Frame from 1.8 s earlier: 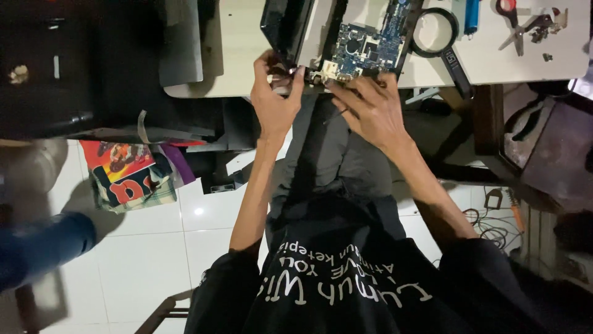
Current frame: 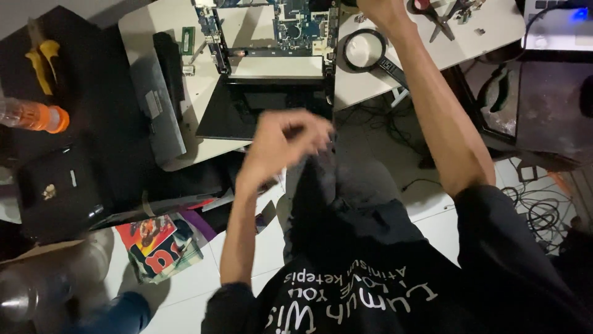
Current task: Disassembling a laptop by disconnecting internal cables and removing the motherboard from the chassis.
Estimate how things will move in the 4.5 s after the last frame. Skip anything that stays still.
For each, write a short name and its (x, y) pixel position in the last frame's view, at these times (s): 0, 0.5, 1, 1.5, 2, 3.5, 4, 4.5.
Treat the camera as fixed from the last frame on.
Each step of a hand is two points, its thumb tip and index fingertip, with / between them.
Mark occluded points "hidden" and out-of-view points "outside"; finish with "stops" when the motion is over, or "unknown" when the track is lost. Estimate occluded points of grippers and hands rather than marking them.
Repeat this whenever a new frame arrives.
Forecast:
opened black laptop with exposed blue motherboard: (271, 60) (272, 51) (261, 50) (260, 55) (265, 49) (273, 35) (263, 17) (267, 42)
small screwdriver: hidden hidden hidden hidden hidden (360, 35) (349, 16) (353, 24)
left hand: (326, 130)/(332, 132) (312, 59)/(312, 54) (307, 42)/(314, 46) (300, 43)/(304, 53) (304, 41)/(313, 48) (313, 104)/(319, 105) (244, 217)/(250, 219) (317, 150)/(323, 150)

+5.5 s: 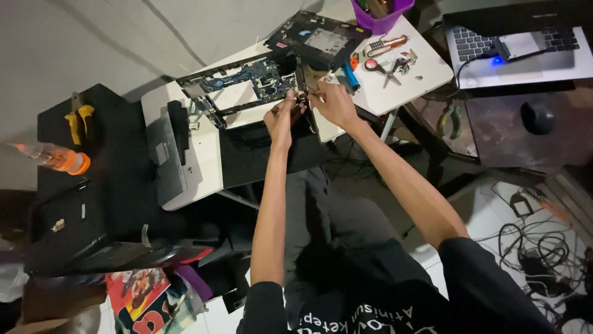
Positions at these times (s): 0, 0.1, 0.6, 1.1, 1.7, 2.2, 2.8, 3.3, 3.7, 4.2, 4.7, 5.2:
opened black laptop with exposed blue motherboard: (258, 106) (256, 106) (259, 106) (258, 108) (253, 105) (255, 115) (257, 137) (259, 158) (259, 169) (260, 208) (277, 234) (280, 226)
small screwdriver: (317, 95) (316, 93) (319, 94) (316, 97) (311, 102) (305, 107) (313, 129) (320, 147) (318, 157) (316, 181) hidden hidden
left hand: (291, 93)/(295, 101) (291, 93)/(295, 101) (290, 93)/(294, 102) (298, 102)/(296, 102) (290, 122)/(286, 121) (267, 166)/(265, 176) (276, 201)/(267, 205) (285, 224)/(264, 215) (286, 236)/(267, 227) (289, 271)/(282, 268) (306, 294)/(302, 290) (302, 282)/(306, 284)
right hand: (311, 96)/(320, 97) (311, 95)/(319, 97) (310, 94)/(321, 98) (311, 99)/(317, 102) (310, 106)/(310, 95) (307, 114)/(309, 106) (310, 131)/(312, 131) (314, 147)/(314, 148) (311, 156)/(319, 164) (313, 186)/(309, 180) (326, 219)/(330, 220) (325, 206)/(325, 203)

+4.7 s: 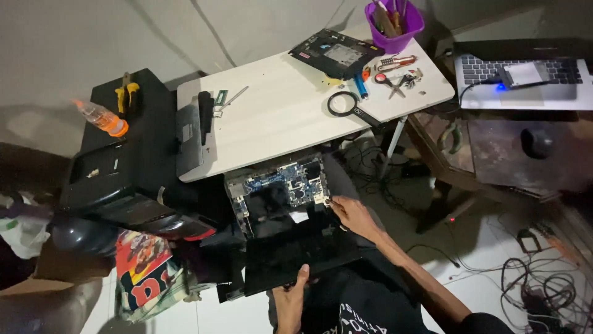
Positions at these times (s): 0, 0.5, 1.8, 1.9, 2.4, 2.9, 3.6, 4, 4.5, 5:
left hand: (305, 269)/(300, 267) (303, 254)/(306, 259) (308, 259)/(326, 262) (314, 263)/(327, 261) (316, 198)/(319, 195) (320, 199)/(319, 196) (318, 199)/(314, 206) (318, 200)/(315, 211) (320, 195)/(316, 205) (319, 197)/(315, 204)
right hand: (333, 207)/(337, 209) (334, 195)/(334, 193) (327, 195)/(329, 191) (329, 193)/(330, 191) (329, 189)/(332, 187) (325, 191)/(329, 192) (326, 194)/(331, 197) (325, 192)/(339, 201) (335, 188)/(334, 191) (339, 197)/(335, 196)

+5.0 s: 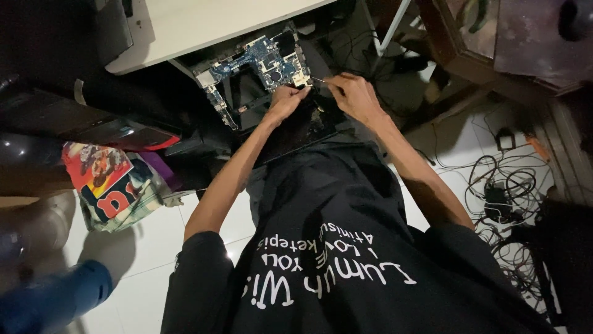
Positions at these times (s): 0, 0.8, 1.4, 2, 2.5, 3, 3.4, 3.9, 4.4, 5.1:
small screwdriver: (326, 83) (333, 81) (329, 77) (327, 77) (323, 74) (323, 73) (323, 73) (323, 72) (321, 77) (321, 70)
left hand: (306, 90)/(302, 100) (304, 94)/(299, 108) (299, 91)/(281, 36) (297, 83)/(281, 24) stops
right hand: (331, 85)/(326, 84) (324, 81)/(323, 85) (327, 82)/(322, 77) (326, 79)/(320, 75) (325, 77)/(319, 75) (323, 77)/(319, 75) (322, 76)/(319, 75) (325, 76)/(319, 75) (325, 81)/(326, 81) (316, 79)/(320, 76)

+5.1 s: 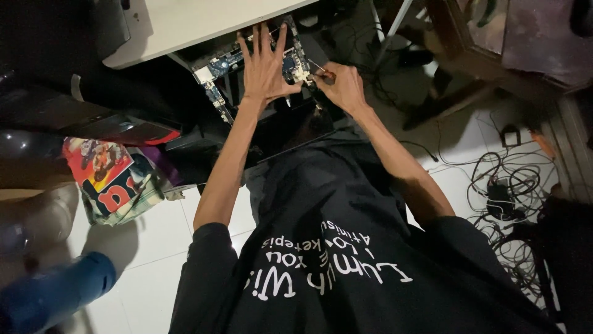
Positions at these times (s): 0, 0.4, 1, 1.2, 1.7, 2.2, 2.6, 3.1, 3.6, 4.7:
left hand: (299, 82)/(283, 24) (299, 82)/(283, 24) (298, 82)/(284, 25) (291, 71)/(285, 25) (289, 78)/(284, 24) (293, 86)/(285, 26) (294, 89)/(296, 27) (276, 60)/(296, 28) (291, 77)/(297, 27) (298, 84)/(299, 25)
right hand: (317, 79)/(321, 76) (319, 75)/(322, 76) (322, 81)/(318, 73) (322, 79)/(322, 78) (326, 65)/(318, 61) (326, 64)/(319, 60) (323, 70)/(314, 64) (320, 74)/(320, 71) (323, 69)/(316, 63) (326, 81)/(323, 78)

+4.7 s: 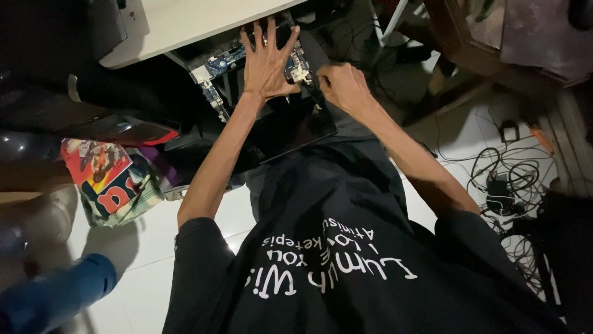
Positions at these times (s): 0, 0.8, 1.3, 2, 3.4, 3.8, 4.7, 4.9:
left hand: (297, 85)/(297, 25) (297, 84)/(297, 25) (297, 85)/(296, 26) (294, 82)/(294, 25) (294, 81)/(293, 30) (291, 83)/(294, 30) (286, 45)/(291, 27) (273, 53)/(287, 29)
right hand: (325, 81)/(322, 78) (320, 86)/(320, 83) (324, 83)/(319, 77) (321, 85)/(317, 80) (328, 83)/(317, 74) (322, 78)/(314, 67) (295, 72)/(298, 76) (312, 75)/(313, 73)

